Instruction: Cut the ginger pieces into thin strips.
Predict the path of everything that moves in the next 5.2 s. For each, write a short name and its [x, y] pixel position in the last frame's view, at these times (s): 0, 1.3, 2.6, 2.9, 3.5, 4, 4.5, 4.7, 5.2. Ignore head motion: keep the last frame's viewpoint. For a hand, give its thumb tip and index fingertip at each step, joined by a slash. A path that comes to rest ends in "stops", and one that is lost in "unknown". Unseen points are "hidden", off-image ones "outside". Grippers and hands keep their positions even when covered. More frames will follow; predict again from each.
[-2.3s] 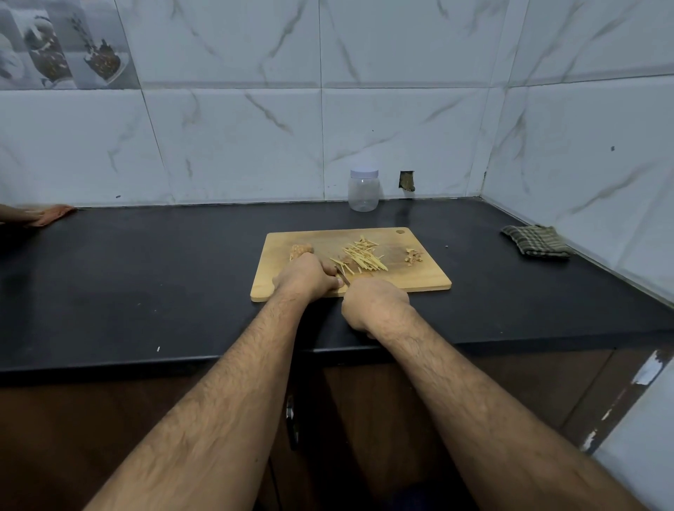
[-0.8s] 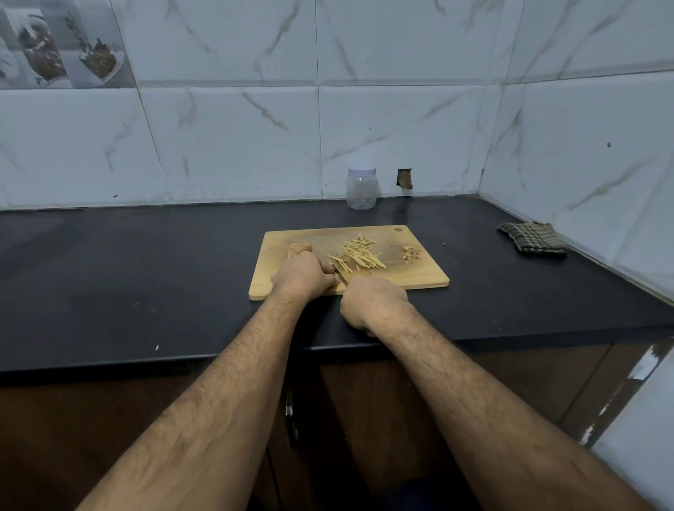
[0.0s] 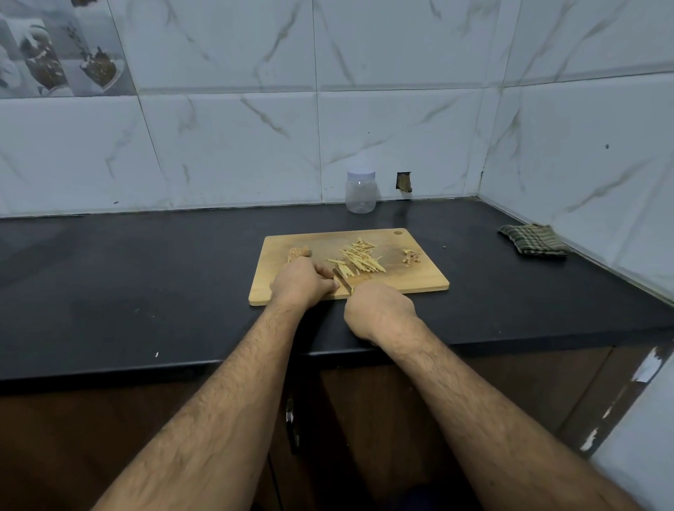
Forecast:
yellow-handled knife: [345, 284] [351, 292] [343, 287] [341, 287] [344, 290] [355, 289] [349, 293] [361, 278] [359, 267]
left hand: [337, 284]/[334, 281] [338, 281]/[336, 279] [338, 284]/[334, 283] [328, 282]/[330, 283] [336, 282]/[319, 269] [331, 282]/[319, 273] [316, 276]/[319, 284] [314, 276]/[318, 282] [310, 268]/[315, 275]
right hand: [358, 303]/[358, 304] [367, 321]/[367, 319] [356, 312]/[357, 313] [354, 312]/[353, 314] [359, 318]/[360, 320] [370, 315]/[371, 319] [360, 310]/[367, 318] [377, 292]/[376, 299] [379, 285]/[377, 297]

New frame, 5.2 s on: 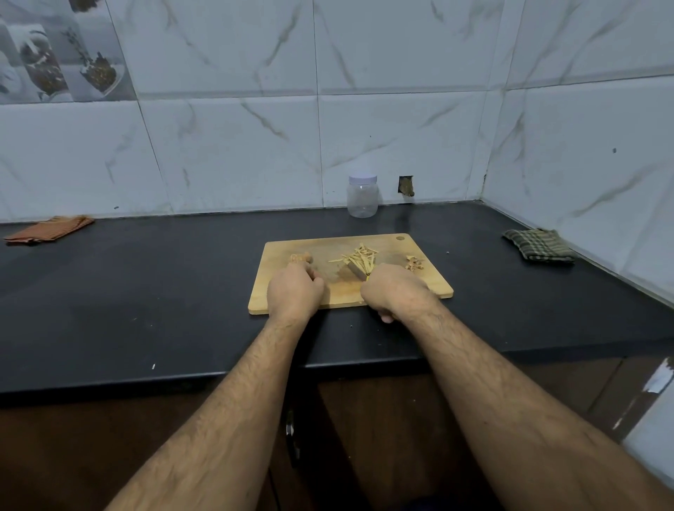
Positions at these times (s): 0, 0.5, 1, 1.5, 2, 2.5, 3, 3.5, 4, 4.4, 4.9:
yellow-handled knife: [360, 275] [361, 277] [343, 262] [342, 268] [340, 281] [333, 270] [328, 267] [323, 266] [322, 268] [326, 273] [330, 285]
ginger chunk: [300, 258] [300, 258] [305, 256] [314, 267] [324, 279] stops
left hand: [310, 275]/[316, 282] [303, 266]/[310, 265] [307, 255]/[296, 243] [311, 259]/[312, 271] [323, 270]/[321, 273] [325, 272]/[327, 271] [325, 273]/[325, 272] [322, 272]/[327, 276] stops
right hand: [381, 293]/[379, 305] [370, 285]/[373, 299] [349, 268]/[353, 275] [351, 281]/[351, 291] [346, 295]/[346, 308] [339, 282]/[338, 291] [341, 293]/[338, 291] [335, 291]/[334, 296] [333, 290]/[329, 292] [336, 296]/[330, 295] [339, 312]/[338, 316]

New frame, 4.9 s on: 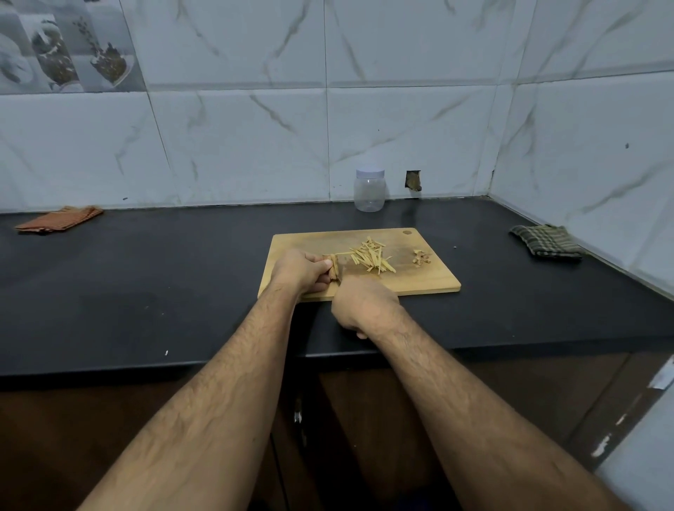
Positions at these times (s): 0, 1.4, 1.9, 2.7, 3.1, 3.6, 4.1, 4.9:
yellow-handled knife: [339, 277] [368, 273] [372, 274] [366, 277] [364, 279] [363, 278] [370, 274] [353, 277]
ginger chunk: [333, 270] [346, 270] [347, 272] [340, 277] [340, 278] [339, 276] [338, 273] [333, 275]
left hand: [328, 262]/[331, 268] [321, 258]/[316, 264] [354, 262]/[341, 260] [336, 269]/[331, 276] [339, 277]/[338, 264] [325, 266]/[334, 257] [333, 271]/[325, 269] [333, 279]/[328, 273]
right hand: [347, 303]/[346, 307] [378, 293]/[376, 301] [380, 294]/[379, 300] [376, 294]/[376, 305] [373, 294]/[375, 304] [372, 293]/[374, 304] [379, 290]/[377, 300] [362, 292]/[367, 305]

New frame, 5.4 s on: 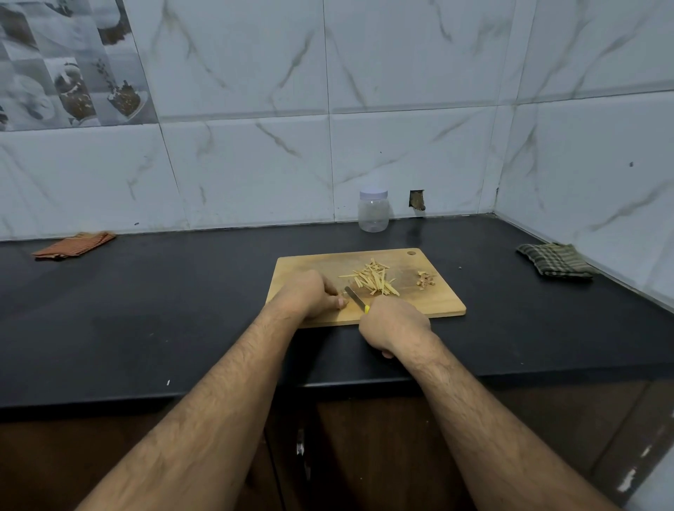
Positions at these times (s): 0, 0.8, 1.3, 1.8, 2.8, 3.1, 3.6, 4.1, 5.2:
yellow-handled knife: [360, 302] [355, 297] [346, 296] [347, 300] [345, 298] [345, 297] [357, 316] [354, 306] [343, 298]
right hand: [371, 321]/[373, 328] [366, 313]/[367, 323] [361, 316]/[361, 323] [360, 326]/[362, 327] [360, 320]/[359, 324] [362, 317]/[362, 322] [363, 334]/[369, 341] [369, 329]/[368, 332] [354, 319]/[357, 321]

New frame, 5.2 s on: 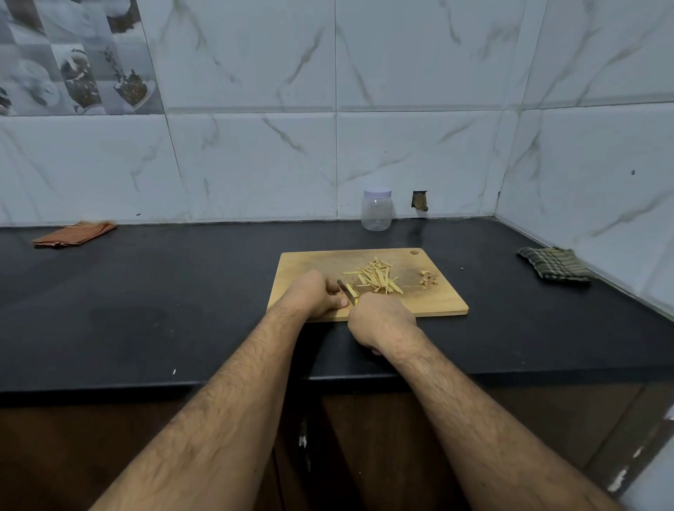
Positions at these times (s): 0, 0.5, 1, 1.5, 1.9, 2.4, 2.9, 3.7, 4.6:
yellow-handled knife: [349, 294] [350, 291] [346, 291] [353, 302] [362, 313] [360, 303] [346, 294] [347, 297] [355, 303]
right hand: [359, 315]/[361, 317] [358, 305]/[365, 315] [358, 309]/[360, 316] [365, 333]/[364, 333] [382, 348]/[380, 345] [374, 329]/[372, 333] [355, 307]/[360, 315] [358, 321]/[361, 322] [368, 331]/[371, 330]

